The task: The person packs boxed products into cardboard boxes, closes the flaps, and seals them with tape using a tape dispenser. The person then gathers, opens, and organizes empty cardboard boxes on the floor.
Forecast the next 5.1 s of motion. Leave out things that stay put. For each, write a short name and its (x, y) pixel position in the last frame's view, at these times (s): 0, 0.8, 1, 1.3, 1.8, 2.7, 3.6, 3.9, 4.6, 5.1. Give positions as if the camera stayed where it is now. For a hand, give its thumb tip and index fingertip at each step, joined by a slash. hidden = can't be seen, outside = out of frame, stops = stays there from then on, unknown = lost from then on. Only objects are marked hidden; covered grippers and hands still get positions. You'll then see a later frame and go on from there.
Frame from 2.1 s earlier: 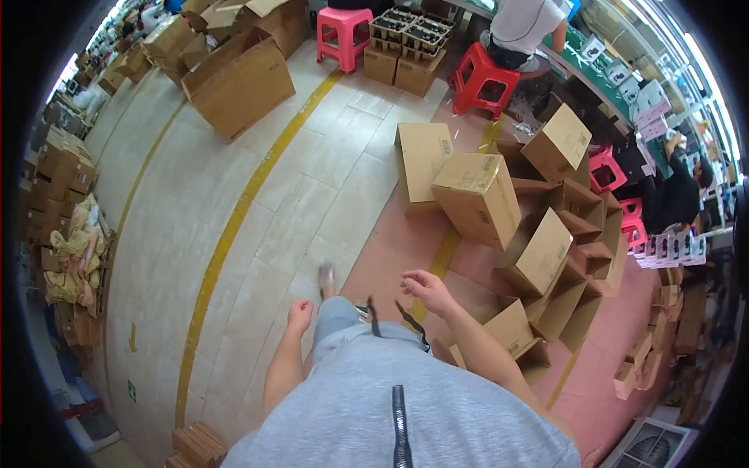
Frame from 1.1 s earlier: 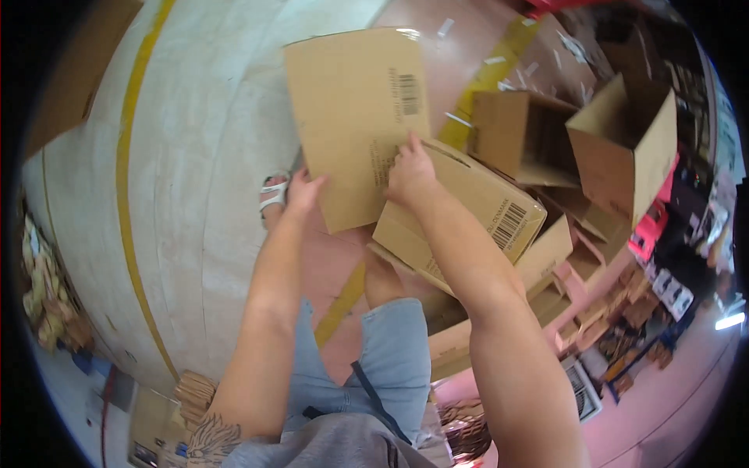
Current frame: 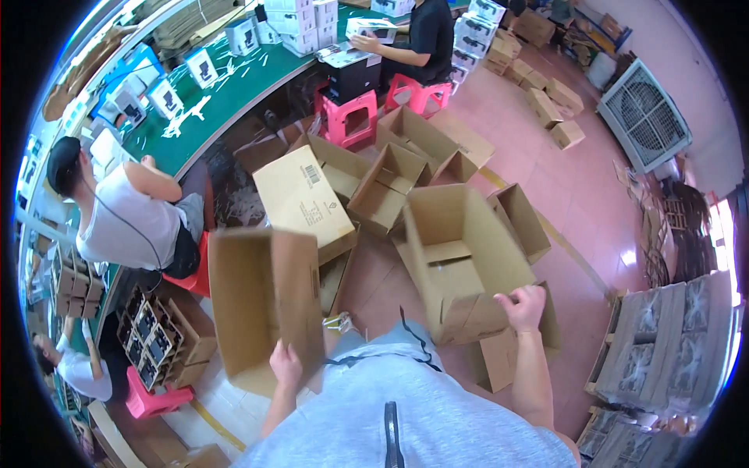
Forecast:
empty brown cardboard box: (267, 307) (376, 149) (393, 135) (466, 139) (545, 121) (483, 114) stops
empty brown cardboard box: (468, 263) (528, 69) (497, 68) (497, 68) (497, 68) (377, 151) (383, 188) (415, 199) (533, 155) (525, 151)
empty brown cardboard box: (304, 205) (304, 205) (304, 205) (304, 205) (304, 205) (304, 205) (307, 173) (338, 151) (442, 95) (495, 73)
left hand: (289, 346)/(287, 338) (375, 210)/(374, 206) (393, 205)/(396, 195) (436, 196)/(444, 188) (521, 105)/(525, 95) (273, 293)/(265, 308) (301, 203)/(302, 208) (357, 183)/(354, 187) (498, 131)/(492, 132) (348, 245)/(338, 257)
right hand: (497, 297)/(515, 302) (543, 81)/(557, 78) (468, 157)/(478, 146) (514, 189)/(529, 190) (539, 160)/(551, 155) (433, 160)/(437, 156) (405, 151)/(411, 160) (445, 172)/(446, 180) (524, 141)/(523, 150) (447, 214)/(448, 216)

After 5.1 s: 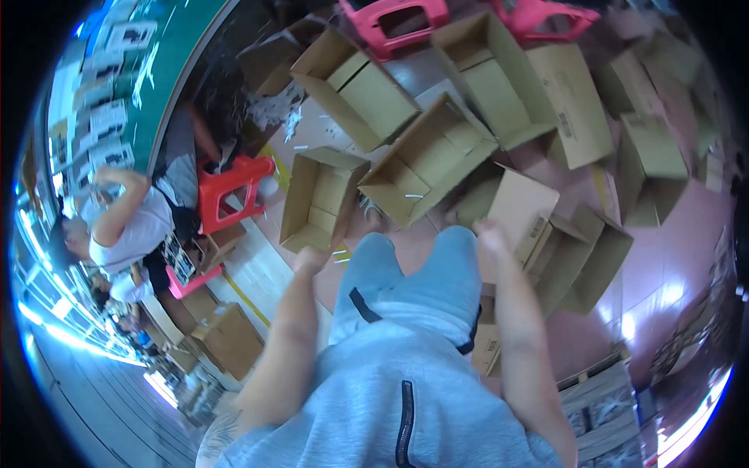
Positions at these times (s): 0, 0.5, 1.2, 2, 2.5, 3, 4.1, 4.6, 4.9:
open brown cardboard box: (320, 199) (320, 199) (320, 199) (279, 194) (267, 239) (280, 247) (660, 138) (659, 201) (659, 201)
open brown cardboard box: (355, 88) (355, 88) (348, 119) (326, 116) (311, 147) (360, 150) hidden hidden (690, 104)
open brown cardboard box: (427, 158) (427, 158) (425, 193) (431, 209) (583, 143) (609, 150) stops
open brown cardboard box: (494, 76) (494, 76) (482, 99) (521, 112) (709, 173) (632, 49) stops
left hand: (327, 248)/(320, 251) (327, 184)/(311, 171) (353, 175)/(340, 173) (316, 187)/(314, 180) (310, 226)/(308, 219) (341, 237)/(341, 229) (720, 253)/(713, 241) unknown
right hand: (482, 221)/(485, 217) (452, 146)/(470, 118) (477, 156)/(486, 154) (502, 214)/(509, 194) (694, 238)/(708, 236) (508, 217)/(521, 200) (709, 346)/(708, 365) (609, 217)/(613, 216) (422, 303)/(419, 308)

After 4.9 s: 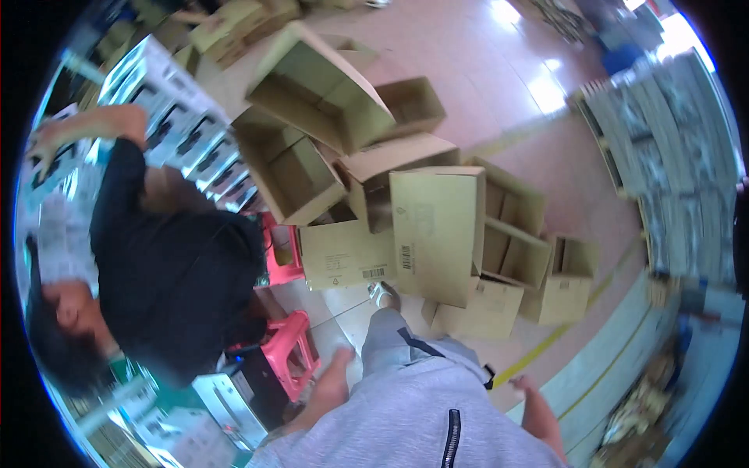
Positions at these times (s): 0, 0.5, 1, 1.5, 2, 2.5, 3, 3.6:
open brown cardboard box: (437, 234) (446, 228) (412, 242) (425, 223) (558, 198) (461, 271) (463, 339) (466, 354)
left hand: (354, 348)/(349, 347) (355, 222)/(349, 214) (391, 336)/(385, 318) (426, 243)/(425, 241) (409, 193)/(402, 187) (380, 254)/(377, 249) (415, 398)/(401, 396) (445, 344)/(440, 345)
right hand: (504, 380)/(509, 377) (432, 328)/(433, 319) (438, 310)/(435, 315) (452, 304)/(449, 304) (439, 339)/(437, 343) (491, 369)/(488, 372) (537, 268)/(551, 263) (552, 253)/(553, 253)

